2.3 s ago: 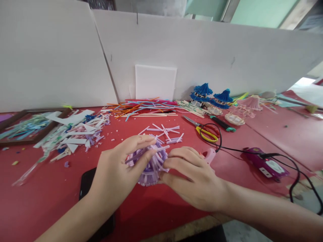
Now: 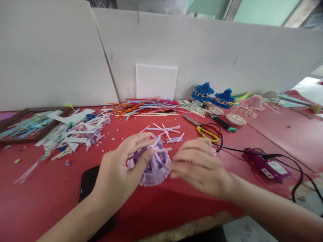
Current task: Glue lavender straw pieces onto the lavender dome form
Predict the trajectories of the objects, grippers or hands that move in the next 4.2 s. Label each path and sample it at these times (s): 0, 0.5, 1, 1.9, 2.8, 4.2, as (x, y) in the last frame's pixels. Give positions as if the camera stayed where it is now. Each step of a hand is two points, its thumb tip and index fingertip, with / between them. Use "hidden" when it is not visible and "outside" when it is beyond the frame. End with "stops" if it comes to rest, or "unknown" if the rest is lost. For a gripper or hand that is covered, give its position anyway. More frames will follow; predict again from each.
lavender straw piece: hidden hidden (177, 121) (173, 154) (163, 195) (161, 160)
left hand: (153, 149)/(153, 141) (151, 144)/(149, 136) (120, 128)/(131, 123) (142, 154)/(151, 159) (141, 178)/(154, 193) (155, 153)/(149, 138)
right hand: (175, 164)/(171, 164) (184, 136)/(180, 138) (183, 122)/(183, 124) (164, 160)/(163, 162) (183, 191)/(173, 205) (169, 173)/(165, 174)

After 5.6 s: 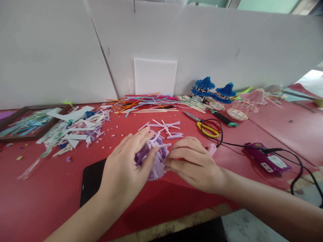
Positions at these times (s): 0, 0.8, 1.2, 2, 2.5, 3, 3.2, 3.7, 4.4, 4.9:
pink hot glue gun: (211, 151) (211, 151) (211, 151) (211, 151) (211, 151) (211, 151) (211, 151) (202, 158) (189, 145) (184, 155)
left hand: (157, 147)/(153, 133) (157, 147)/(155, 139) (157, 147)/(155, 140) (156, 146)/(157, 141) (155, 148)/(153, 138) (156, 148)/(156, 142) (149, 145)/(151, 134) (142, 144)/(150, 135) (157, 193)/(145, 136) (148, 168)/(144, 138)
right hand: (168, 164)/(165, 166) (168, 169)/(166, 171) (167, 167)/(167, 171) (169, 171)/(163, 172) (158, 143)/(154, 140) (161, 131)/(155, 129) (196, 139)/(187, 128) (209, 152)/(199, 148) (194, 149)/(187, 140) (192, 149)/(185, 149)

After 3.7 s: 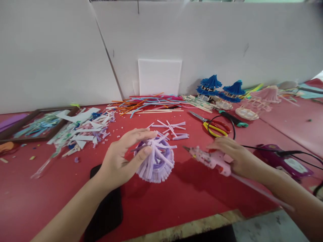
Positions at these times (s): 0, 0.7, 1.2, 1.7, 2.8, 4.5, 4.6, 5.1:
pink hot glue gun: (211, 160) (202, 149) (196, 159) (195, 158) (197, 160) hidden (195, 161) (198, 161)
left hand: (148, 146)/(156, 136) (164, 196)/(150, 137) (154, 170)/(150, 140) (152, 168)/(151, 142) (157, 167)/(151, 139) (160, 179)/(155, 145) stops
right hand: (218, 154)/(206, 149) (202, 150)/(194, 141) (200, 150)/(192, 151) (200, 150)/(192, 151) (206, 155)/(200, 156) unknown

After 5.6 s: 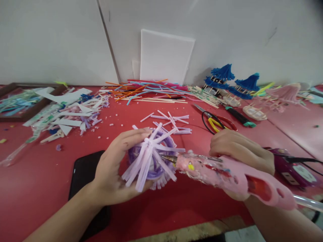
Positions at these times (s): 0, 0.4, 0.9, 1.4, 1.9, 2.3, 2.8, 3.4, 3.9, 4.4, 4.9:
lavender dome form: (151, 159) (150, 158) (148, 158) (146, 154) (150, 153) (154, 156) (151, 161) stops
pink hot glue gun: hidden hidden hidden (227, 171) (215, 157) (218, 153) stops
left hand: (154, 178)/(150, 137) (151, 175)/(147, 136) (151, 174)/(147, 134) (150, 166)/(145, 132) (150, 162)/(145, 130) (152, 162)/(149, 127) (97, 179)/(96, 127) (150, 120)/(157, 120) (136, 147)/(154, 166) (144, 179)/(164, 206) (126, 138)/(130, 114)
right hand: (222, 155)/(212, 160) (229, 176)/(213, 162) (231, 176)/(216, 164) (224, 167)/(216, 161) (230, 156)/(210, 148) (192, 129)/(188, 131) (187, 129)/(185, 131) (173, 122)/(172, 121) (163, 175)/(182, 179) (202, 213)/(196, 228) (208, 153)/(219, 164)

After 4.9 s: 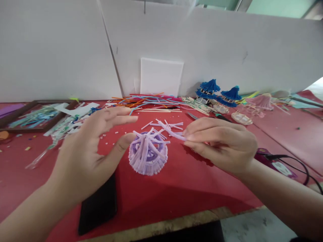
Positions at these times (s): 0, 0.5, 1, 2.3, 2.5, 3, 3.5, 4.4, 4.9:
lavender straw piece: hidden hidden hidden hidden hidden (176, 134) (174, 133) (171, 127) (180, 126)
left hand: (134, 137)/(135, 123) (144, 144)/(148, 128) (139, 132)/(144, 125) (148, 135)/(149, 127) (145, 130)/(149, 126) (120, 124)/(129, 122) (151, 163)/(138, 131) (161, 144)/(156, 124) (155, 133)/(154, 135)
right hand: (185, 145)/(187, 149) (171, 156)/(166, 156) (163, 157)/(163, 160) (160, 155)/(161, 159) (161, 156)/(159, 158) (185, 120)/(181, 120) (176, 134)/(175, 132) (173, 128)/(169, 133) (162, 132)/(165, 135)

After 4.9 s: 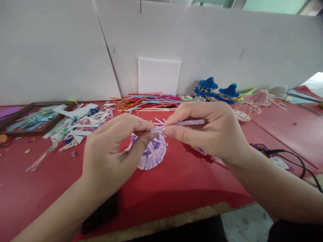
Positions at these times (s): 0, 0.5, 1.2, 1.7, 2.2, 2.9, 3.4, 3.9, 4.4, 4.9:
lavender straw piece: (178, 124) (182, 147) (171, 176) (169, 170) (171, 184) (165, 185) (168, 140) (148, 152) (154, 143) (155, 140)
left hand: (154, 132)/(153, 134) (149, 145)/(156, 156) (138, 160)/(153, 176) (140, 160)/(149, 173) (142, 163)/(150, 176) (137, 172)/(148, 186) (126, 156)/(124, 126) (118, 154)/(130, 132) (114, 153)/(125, 135) (110, 145)/(119, 133)
right hand: (161, 130)/(164, 133) (169, 156)/(161, 157) (183, 185)/(198, 184) (183, 176)/(178, 167) (172, 190)/(175, 191) (177, 191)/(174, 188) (178, 151)/(171, 150) (161, 170)/(151, 169) (165, 160)/(157, 159) (165, 157)/(159, 159)

